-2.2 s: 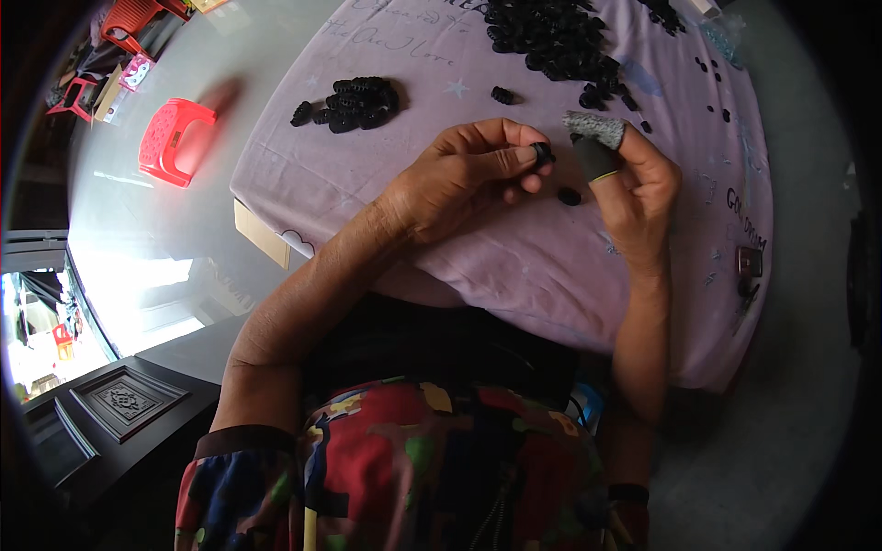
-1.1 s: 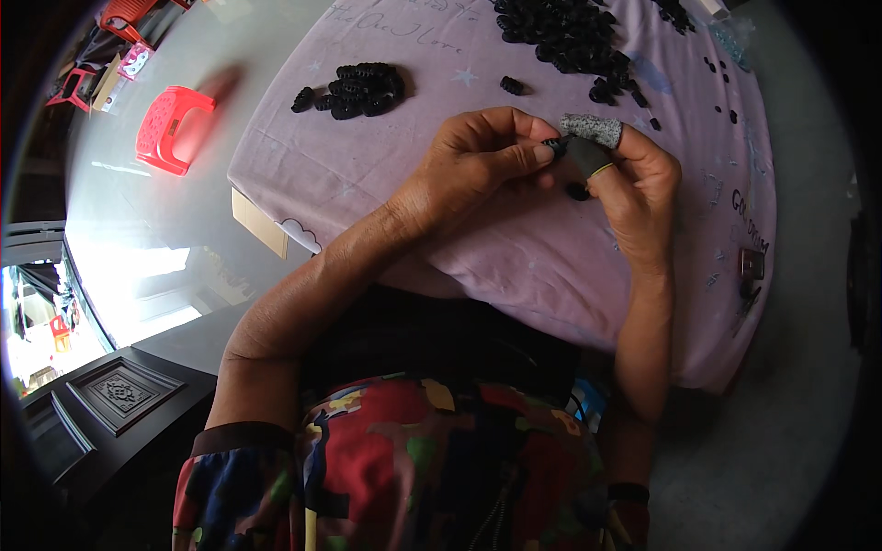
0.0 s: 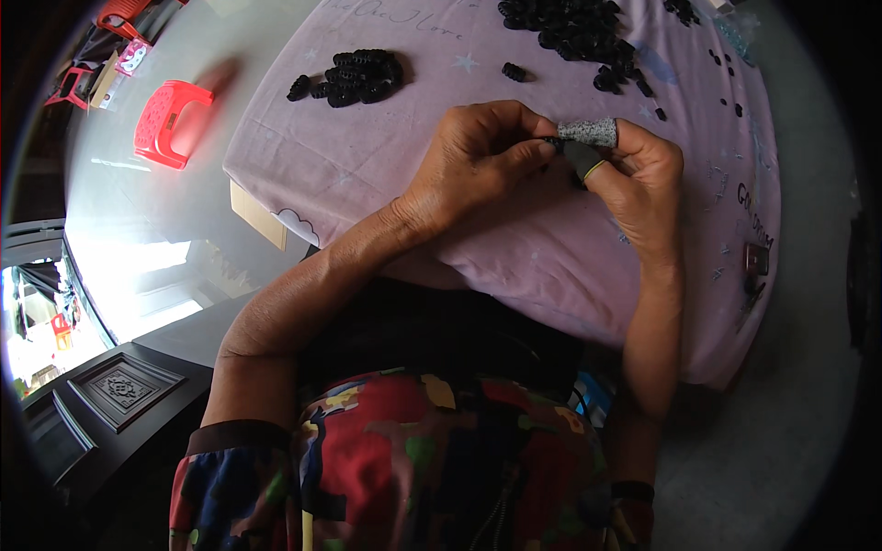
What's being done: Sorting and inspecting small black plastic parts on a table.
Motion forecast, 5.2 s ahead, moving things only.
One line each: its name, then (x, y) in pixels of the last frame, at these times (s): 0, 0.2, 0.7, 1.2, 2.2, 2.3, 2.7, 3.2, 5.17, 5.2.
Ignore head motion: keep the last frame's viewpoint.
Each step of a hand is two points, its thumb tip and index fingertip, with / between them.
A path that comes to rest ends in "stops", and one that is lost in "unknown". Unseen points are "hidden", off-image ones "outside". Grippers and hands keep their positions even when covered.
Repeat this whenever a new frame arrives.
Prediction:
small black plastic clip: (555, 143) (555, 144) (554, 142) (557, 119) (566, 132) (567, 132) (569, 129) hidden hidden hidden
left hand: (546, 151)/(552, 141) (546, 152)/(550, 143) (546, 149)/(550, 138) (542, 119)/(557, 117) (554, 134)/(566, 136) (556, 135)/(567, 137) (560, 134)/(568, 144) (381, 76)/(387, 54) (607, 197)/(612, 187) (607, 197)/(612, 189)
right hand: (583, 153)/(571, 142) (582, 154)/(572, 148) (581, 153)/(585, 159) (562, 144)/(571, 109) (573, 149)/(573, 114) (574, 149)/(573, 116) (577, 149)/(576, 121) (570, 151)/(567, 132) (636, 131)/(648, 149) (636, 131)/(648, 149)

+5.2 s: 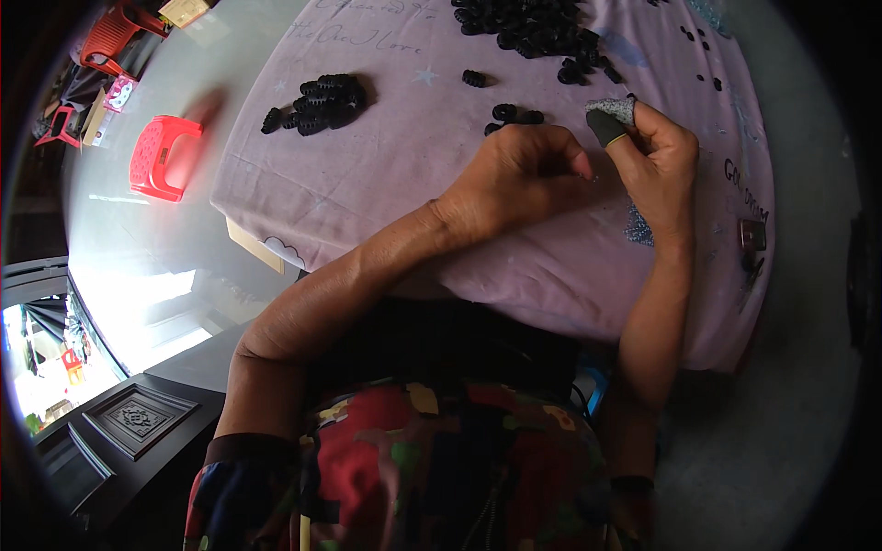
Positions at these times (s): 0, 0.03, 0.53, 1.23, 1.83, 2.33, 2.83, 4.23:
small black plastic clip: hidden hidden hidden hidden (546, 138) (490, 112) (474, 125) (488, 120)
left hand: (579, 192)/(584, 181) (579, 192)/(584, 183) (570, 140)/(561, 111) (539, 149)/(551, 130) (541, 132)/(559, 133) (483, 103)/(507, 109) (468, 120)/(489, 122) (478, 121)/(497, 117)
right hand: (602, 121)/(618, 137) (602, 121)/(618, 137) (589, 142)/(576, 134) (600, 131)/(586, 109) (573, 135)/(566, 110) (582, 144)/(582, 135) (605, 106)/(610, 99) (515, 133)/(520, 127)

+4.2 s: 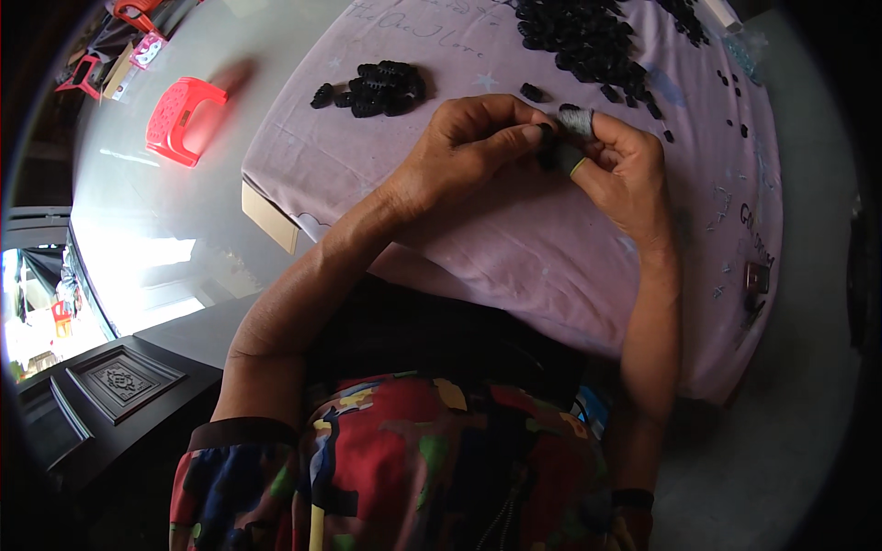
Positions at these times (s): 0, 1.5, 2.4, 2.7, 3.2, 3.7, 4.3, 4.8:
small black plastic clip: (546, 135) (545, 142) (542, 146) (543, 130) (542, 118) (552, 127) stops
left hand: (539, 135)/(553, 133) (540, 144)/(552, 139) (534, 153)/(542, 143) (539, 130)/(548, 131) (530, 117)/(546, 119) (537, 120)/(554, 122) stops
right hand: (565, 151)/(571, 147) (577, 144)/(562, 131) (566, 150)/(552, 137) (569, 136)/(566, 128) (547, 144)/(557, 121) (557, 146)/(563, 115) (563, 145)/(561, 117) (564, 146)/(558, 119)

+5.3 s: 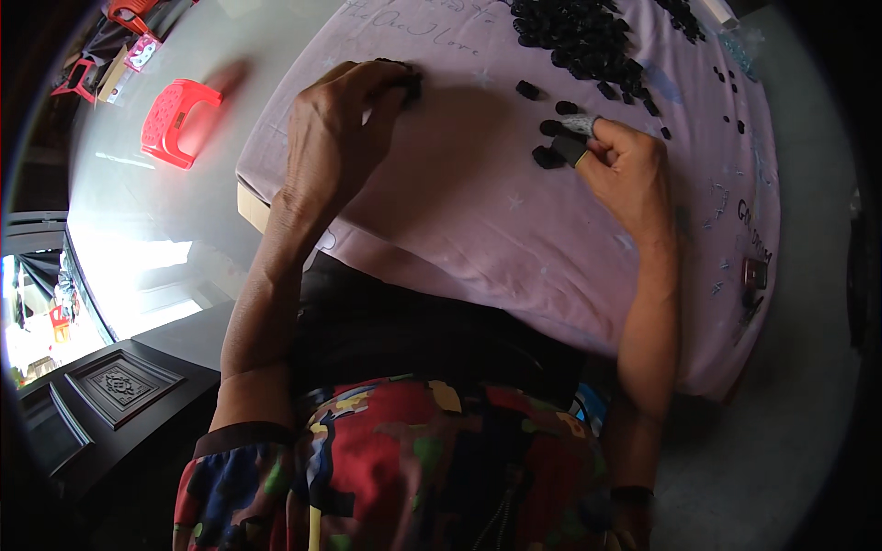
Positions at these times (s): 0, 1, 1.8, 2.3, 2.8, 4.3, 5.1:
left hand: (399, 90)/(406, 70) (557, 163)/(574, 123) (548, 154)/(561, 131) (600, 211)/(619, 204) (584, 127)/(580, 114) (583, 131)/(591, 113) (580, 124)/(590, 114)
right hand: (583, 148)/(590, 142) (629, 127)/(625, 113) (615, 153)/(626, 157) (633, 127)/(639, 133) (611, 129)/(602, 134) (623, 132)/(612, 108) (624, 129)/(611, 105)

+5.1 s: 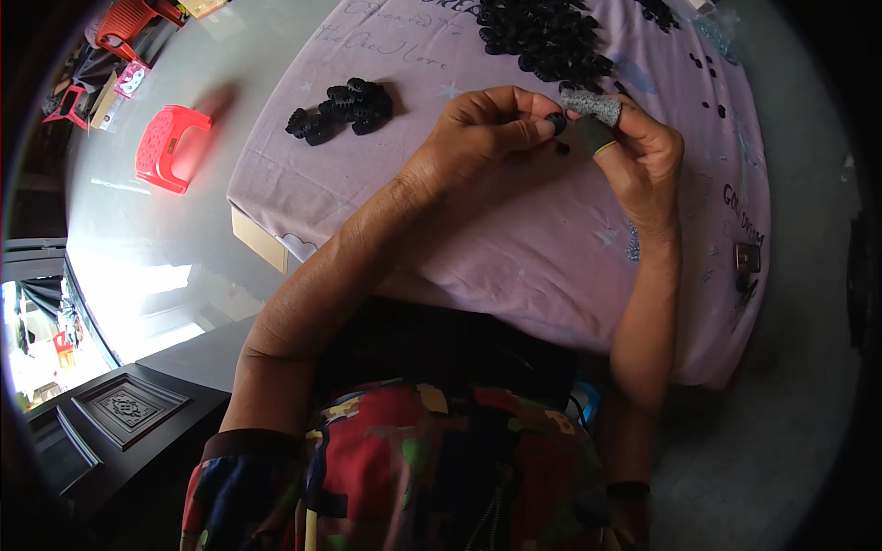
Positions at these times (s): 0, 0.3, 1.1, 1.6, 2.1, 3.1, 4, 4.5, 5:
small black plastic clip: (555, 123) (545, 115) (535, 132) (539, 136) (537, 135) (538, 136) (532, 126) (535, 139) (534, 135)
left hand: (546, 125)/(557, 114) (540, 120)/(554, 108) (529, 137)/(541, 127) (530, 140)/(541, 130) (530, 137)/(542, 127) (530, 139)/(536, 132) (526, 126)/(535, 123) (527, 137)/(531, 132) (526, 137)/(531, 131)
right hand: (592, 125)/(575, 103) (586, 148)/(593, 147) (577, 155)/(574, 146) (566, 147)/(552, 123) (568, 144)/(553, 126) (563, 139)/(554, 132) (554, 124)/(559, 123) (560, 139)/(559, 141) (553, 134)/(548, 127)

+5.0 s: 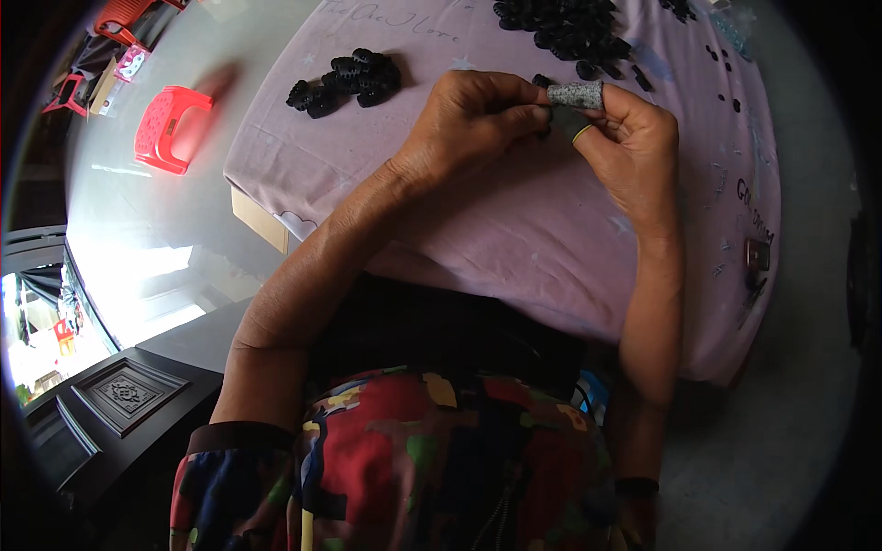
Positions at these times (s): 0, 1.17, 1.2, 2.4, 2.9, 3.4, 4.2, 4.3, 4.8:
small black plastic clip: (550, 113) (554, 93) (555, 92) (555, 100) (552, 99) (556, 93) (566, 97) (564, 98) hidden
left hand: (542, 114)/(547, 109) (537, 88)/(548, 86) (539, 92)/(550, 90) (542, 102)/(550, 108) (542, 100)/(552, 110) (540, 90)/(549, 115) (544, 93)/(560, 108) (544, 96)/(560, 109) (395, 74)/(401, 56)
right hand: (570, 113)/(565, 105) (556, 115)/(564, 82) (556, 115)/(564, 81) (566, 117)/(561, 79) (569, 117)/(558, 89) (560, 113)/(562, 75) (561, 112)/(571, 82) (559, 111)/(568, 77) (557, 126)/(560, 105)

